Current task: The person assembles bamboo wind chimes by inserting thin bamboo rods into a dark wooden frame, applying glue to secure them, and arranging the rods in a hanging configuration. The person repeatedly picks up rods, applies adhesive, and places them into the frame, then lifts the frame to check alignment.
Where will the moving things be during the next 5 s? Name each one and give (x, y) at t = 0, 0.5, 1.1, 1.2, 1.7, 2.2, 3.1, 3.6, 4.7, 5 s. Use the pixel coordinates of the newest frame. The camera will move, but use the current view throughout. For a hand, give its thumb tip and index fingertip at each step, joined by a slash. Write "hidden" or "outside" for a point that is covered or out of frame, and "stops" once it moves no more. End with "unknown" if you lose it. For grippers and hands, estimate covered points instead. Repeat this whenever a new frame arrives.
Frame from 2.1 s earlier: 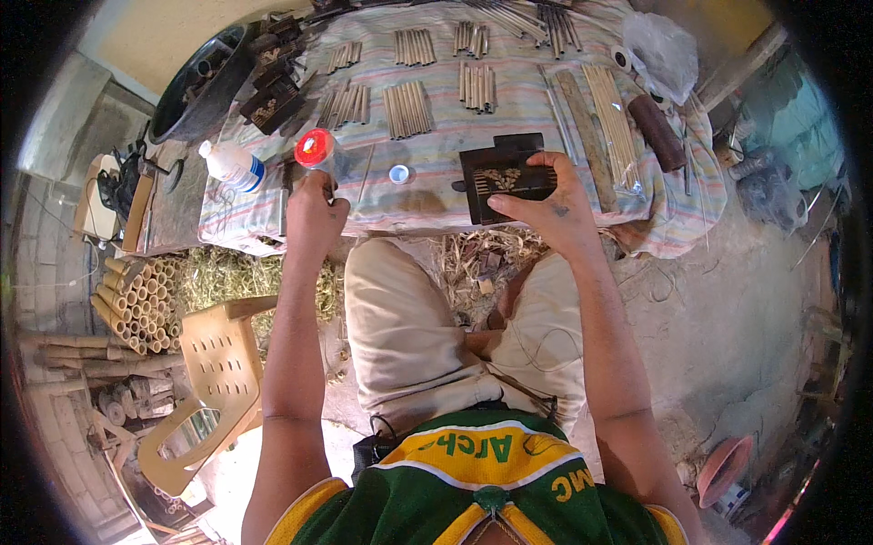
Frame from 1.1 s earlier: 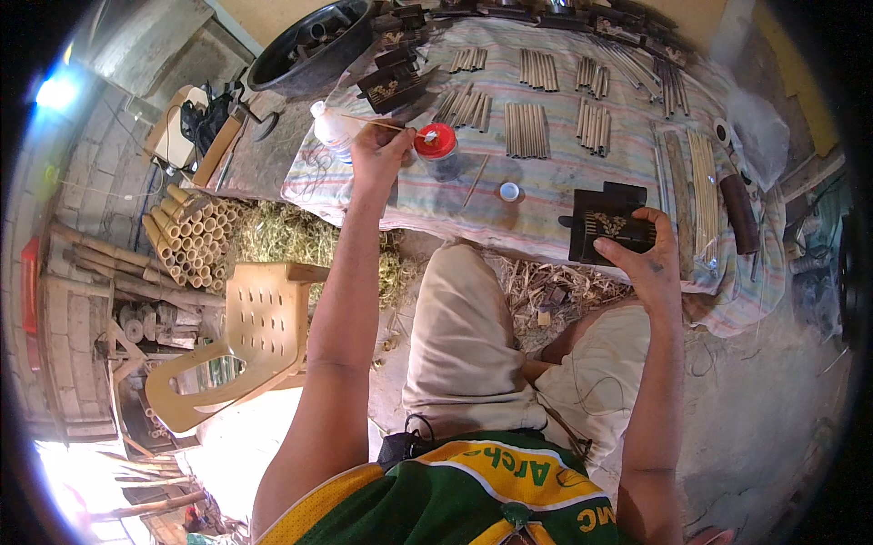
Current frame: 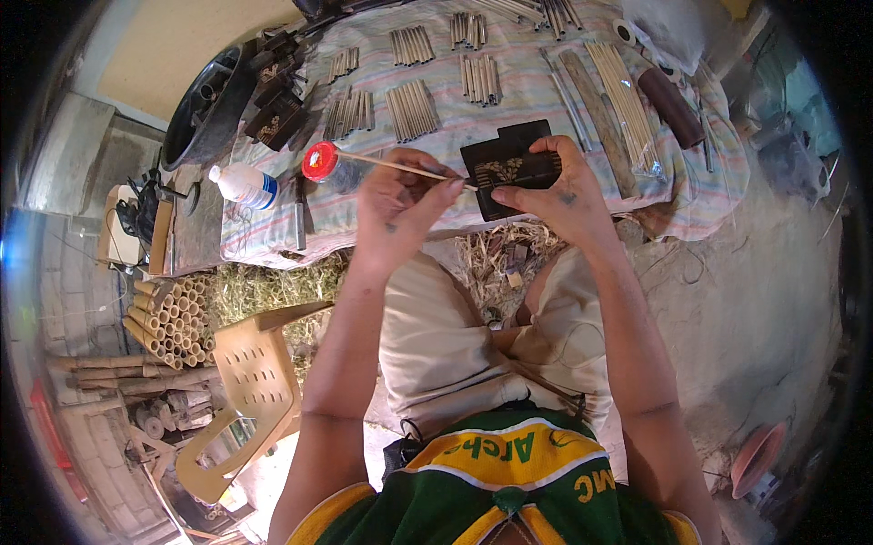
dark wooden wind chime frame: (510, 169) (506, 167) (506, 167) (505, 167) (504, 165) (516, 168) (523, 170) (525, 145) (528, 148) (533, 144)
thin bamboo skewer: (404, 169) (428, 167) (431, 167) (432, 167) (442, 180) (470, 174) (386, 175) stops
knife with silver handle: (300, 218) (300, 218) (300, 218) (300, 218) (300, 218) (300, 218) (295, 188) (363, 234) (411, 235) (287, 220)
left hand: (453, 186)/(435, 166) (474, 185)/(463, 167) (475, 183)/(464, 164) (475, 184)/(465, 165) (480, 184)/(472, 176) (491, 188)/(484, 175) (325, 202)/(318, 195) (372, 252)/(371, 246) (413, 247)/(406, 243) (293, 225)/(295, 240)
right hand: (502, 192)/(532, 151) (498, 197)/(532, 153) (497, 197)/(529, 153) (497, 197)/(529, 154) (502, 195)/(528, 151) (505, 196)/(533, 153) (524, 191)/(546, 153) (520, 180)/(550, 138) (526, 183)/(558, 139) (527, 187)/(561, 141)

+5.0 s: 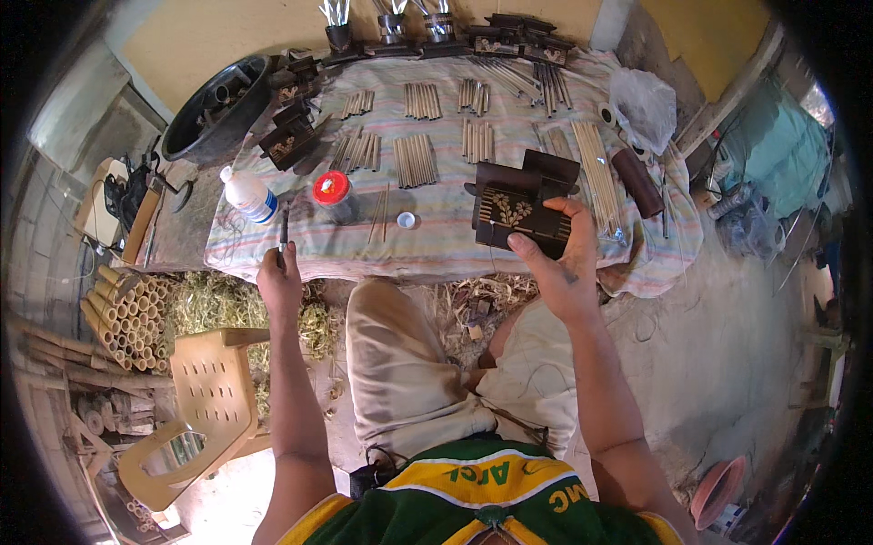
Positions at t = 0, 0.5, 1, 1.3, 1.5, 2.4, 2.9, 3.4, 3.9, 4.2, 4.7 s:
dark wooden wind chime frame: (525, 204) (516, 199) (531, 205) (535, 203) (547, 194) (535, 201) (515, 195) stops
left hand: (288, 244)/(286, 259) (378, 241)/(377, 227) (481, 230)/(477, 229) (470, 229)/(472, 223) (458, 234)/(466, 223) (362, 310)/(377, 318) (243, 399)/(246, 406) (224, 363)/(229, 368) (333, 357)/(334, 346) (339, 369)/(343, 366) (334, 391)/(336, 391)
right hand: (518, 237)/(549, 203) (509, 245)/(543, 206) (515, 251)/(552, 214) (516, 250)/(552, 214) (528, 242)/(565, 209) (537, 221)/(560, 195) (531, 193)/(540, 174) (546, 188)/(564, 175) (468, 132)/(471, 121) (405, 113)/(410, 109) (374, 106)/(388, 105)

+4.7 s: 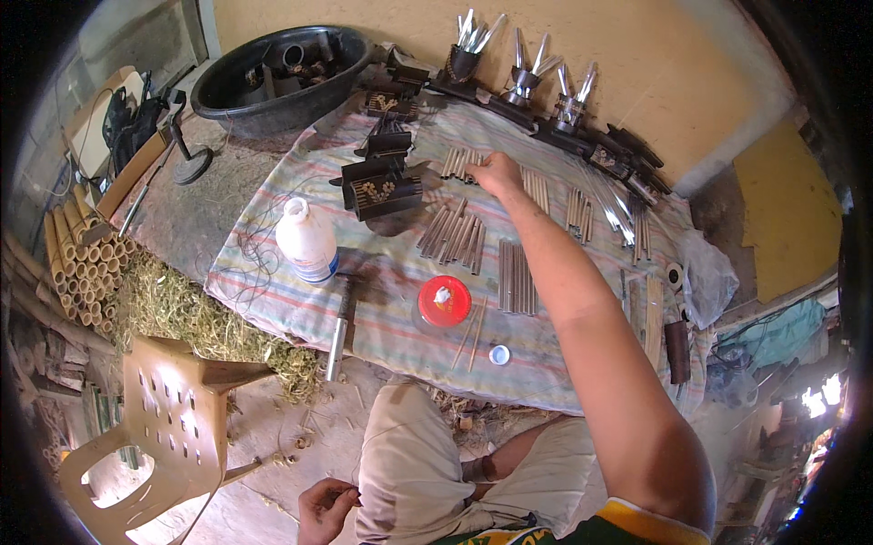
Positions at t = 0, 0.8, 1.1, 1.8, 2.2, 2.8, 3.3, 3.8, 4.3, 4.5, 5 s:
dark wooden wind chime frame: (606, 356) (606, 356) (606, 356) (606, 356) (606, 356) (606, 356) (606, 356) (606, 356) (605, 354) (615, 355) (749, 354)
short metal chime tube: (477, 168) (689, 280) (593, 436) (598, 438) (593, 437) (585, 453) (590, 418) (599, 420) (596, 405) (595, 399) (686, 444)
thin black thread: hidden hidden (567, 422) (605, 443) (601, 442) (580, 445) (544, 408) (587, 416) (597, 437) (602, 449) (620, 490)
left hand: (352, 493)/(352, 491) (428, 422)/(429, 415) (561, 436)/(555, 432) (607, 446)/(597, 445) (601, 443)/(591, 442) (573, 452)/(577, 433) (243, 461)/(233, 453) (593, 424)/(586, 414) (560, 414)/(553, 416) (553, 430)/(546, 428) (680, 451)/(656, 440)
right hand: (470, 168)/(484, 173) (691, 283)/(676, 263) (599, 438)/(591, 421) (600, 447)/(593, 433) (593, 448)/(590, 434) (581, 454)/(590, 443) (587, 425)/(599, 419) (594, 428)/(608, 419) (617, 358)/(606, 348) (623, 360)/(616, 344) (729, 380)/(732, 347)

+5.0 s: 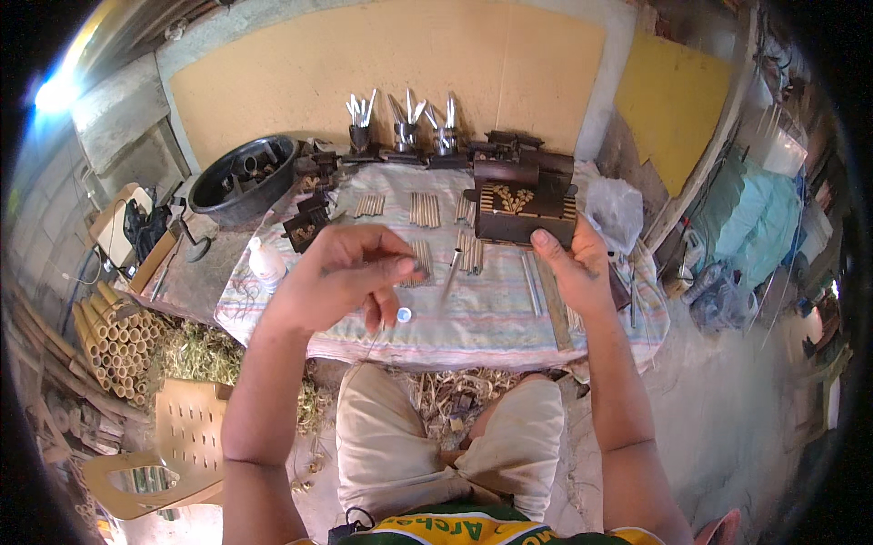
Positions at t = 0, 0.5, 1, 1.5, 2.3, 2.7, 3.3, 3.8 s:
dark wooden wind chime frame: (525, 199) (533, 169) (542, 150) (549, 143) (574, 110) (579, 40) (583, 26) (570, 86)
short metal chime tube: (452, 271) (522, 256) (495, 235) (495, 232) (513, 208) (501, 178) (514, 178) (512, 189)
thin black thread: (389, 307) (520, 196) (518, 181) (521, 175) (528, 156) (522, 119) (522, 100) (535, 124)
left hand: (413, 261)/(411, 271) (508, 177)/(502, 163) (513, 162)/(514, 146) (521, 153)/(519, 136) (528, 136)/(523, 118) (509, 104)/(512, 83) (518, 76)/(518, 54) (534, 94)/(529, 78)
right hand: (538, 233)/(535, 211) (538, 198)/(534, 172) (550, 188)/(547, 153) (557, 184)/(555, 150) (573, 166)/(573, 136) (580, 136)/(601, 118) (604, 108)/(604, 83) (607, 123)/(588, 95)

